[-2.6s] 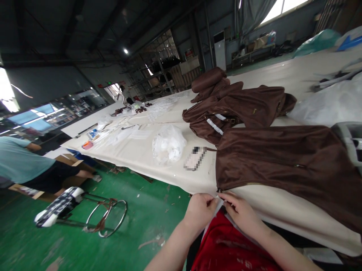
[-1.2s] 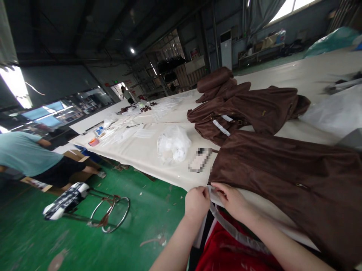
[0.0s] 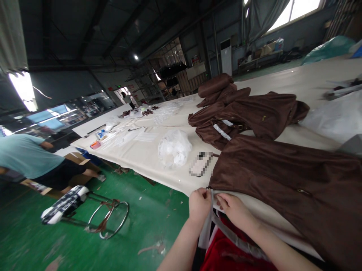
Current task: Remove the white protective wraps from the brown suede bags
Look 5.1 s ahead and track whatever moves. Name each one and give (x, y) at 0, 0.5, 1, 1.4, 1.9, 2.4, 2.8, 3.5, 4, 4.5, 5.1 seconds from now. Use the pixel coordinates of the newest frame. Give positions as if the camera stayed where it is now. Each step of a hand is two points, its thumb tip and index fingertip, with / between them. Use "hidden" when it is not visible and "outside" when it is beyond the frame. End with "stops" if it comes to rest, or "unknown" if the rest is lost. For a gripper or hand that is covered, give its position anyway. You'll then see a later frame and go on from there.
brown suede bag: (288, 181) (284, 180) (284, 180) (286, 182) (264, 180) (262, 178) (265, 178) (278, 187) stops
white wrap strip: (207, 220) (209, 205) (212, 201) (214, 207) (205, 198) (205, 195) (208, 197) (207, 208) (207, 211) (202, 244) (185, 223)
left hand: (208, 191)/(209, 200) (208, 197)/(208, 199) (209, 201)/(213, 198) (211, 201)/(215, 206) (203, 197)/(205, 198) (204, 198)/(205, 198) (207, 200)/(208, 205) (209, 204)/(211, 212) (209, 202)/(210, 212) (209, 208)/(212, 216) (210, 216)/(212, 214)
right hand: (217, 197)/(215, 203) (210, 193)/(214, 202) (211, 192)/(217, 203) (214, 198)/(216, 208) outside outside outside (211, 202)/(217, 212) (210, 207)/(215, 213) (208, 208)/(212, 215) (212, 198)/(217, 215)

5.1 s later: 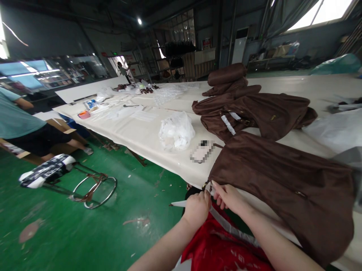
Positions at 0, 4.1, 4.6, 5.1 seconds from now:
brown suede bag: (282, 183) (287, 169) (288, 174) (290, 178)
left hand: (207, 200)/(208, 198) (249, 175)/(257, 160) unknown
right hand: (213, 184)/(215, 200) outside outside outside/(354, 181)

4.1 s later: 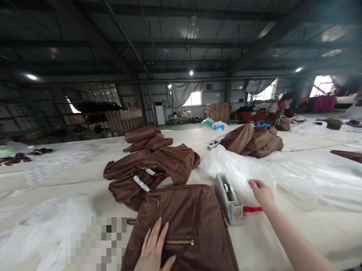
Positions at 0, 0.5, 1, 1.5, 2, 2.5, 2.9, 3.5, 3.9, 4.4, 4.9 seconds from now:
brown suede bag: (180, 230) (180, 236) (180, 243) (168, 256) (168, 256) (168, 256) (168, 256) (162, 258) (164, 251) (168, 248) (164, 257)
white wrap strip: hidden hidden (210, 232) outside outside outside outside outside outside outside outside
white wrap strip: hidden hidden (216, 230) outside outside (252, 193) hidden hidden hidden hidden hidden
right hand: (251, 181)/(249, 183) (239, 168)/(239, 168) (219, 225)/(211, 216) outside outside (253, 185)/(253, 181) (226, 226)/(225, 218) outside (195, 268)/(196, 262) (196, 270)/(197, 260) outside

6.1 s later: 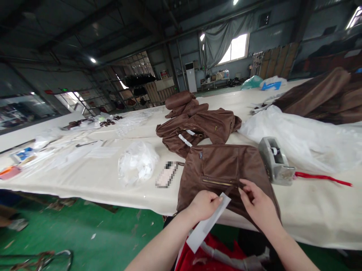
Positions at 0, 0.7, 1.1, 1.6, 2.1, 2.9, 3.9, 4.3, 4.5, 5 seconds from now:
white wrap strip: (208, 223) (208, 215) (211, 215) (217, 213) (224, 216) (227, 189) (230, 219) (212, 220) (212, 212) (212, 212)
left hand: (223, 198)/(217, 212) (227, 195)/(217, 207) (228, 195)/(221, 207) (233, 191)/(229, 203) (236, 189)/(234, 200) (226, 187)/(226, 191) (232, 192)/(233, 193) (233, 188)/(233, 199) (232, 190)/(230, 198) (231, 189)/(228, 198)
right hand: (241, 191)/(240, 182) (242, 194)/(232, 187) (244, 196)/(233, 189) (246, 196)/(239, 183) (246, 194)/(242, 187) (232, 189)/(233, 196) (235, 187)/(233, 193) (234, 190)/(234, 195) (242, 186)/(239, 191) (285, 162)/(284, 165)

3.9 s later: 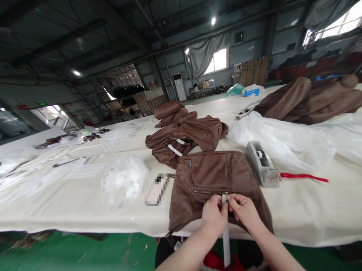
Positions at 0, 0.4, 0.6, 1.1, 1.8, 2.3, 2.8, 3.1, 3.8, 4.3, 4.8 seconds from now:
white wrap strip: (226, 233) (207, 236) (206, 228) (206, 228) (205, 236) (205, 237) (205, 237) (206, 238) (213, 245) (224, 207) (217, 236)
left hand: (225, 202)/(226, 203) (225, 198)/(226, 209) (225, 200)/(223, 209) (224, 199)/(222, 209) (224, 201)/(226, 212) (221, 203)/(225, 213) (223, 207)/(224, 214) (221, 196)/(223, 210) (222, 202)/(226, 216) (220, 213)/(223, 209) (223, 207)/(223, 216)
right hand: (227, 196)/(226, 203) (226, 199)/(227, 205) (234, 194)/(231, 200) (270, 165)/(270, 168) (274, 179)/(274, 181) (250, 196)/(251, 202) (225, 205)/(230, 213) (226, 207)/(226, 212) (224, 207)/(226, 214) stops

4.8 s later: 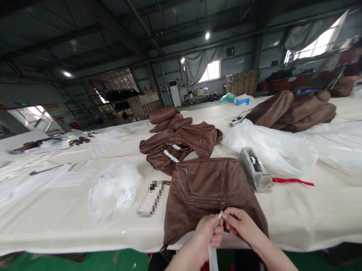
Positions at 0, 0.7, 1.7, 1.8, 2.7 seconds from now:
brown suede bag: (212, 196) (211, 197) (215, 205) (204, 202) (222, 201)
white wrap strip: (214, 248) (226, 263) (224, 261) (224, 261) hidden
left hand: (220, 216)/(219, 226) (211, 219)/(222, 237) (177, 207)/(178, 204) (162, 200)/(166, 193) outside
right hand: (220, 215)/(223, 225) (226, 218)/(223, 224) (255, 202)/(255, 200) (257, 204)/(257, 202) (259, 210)/(251, 208)

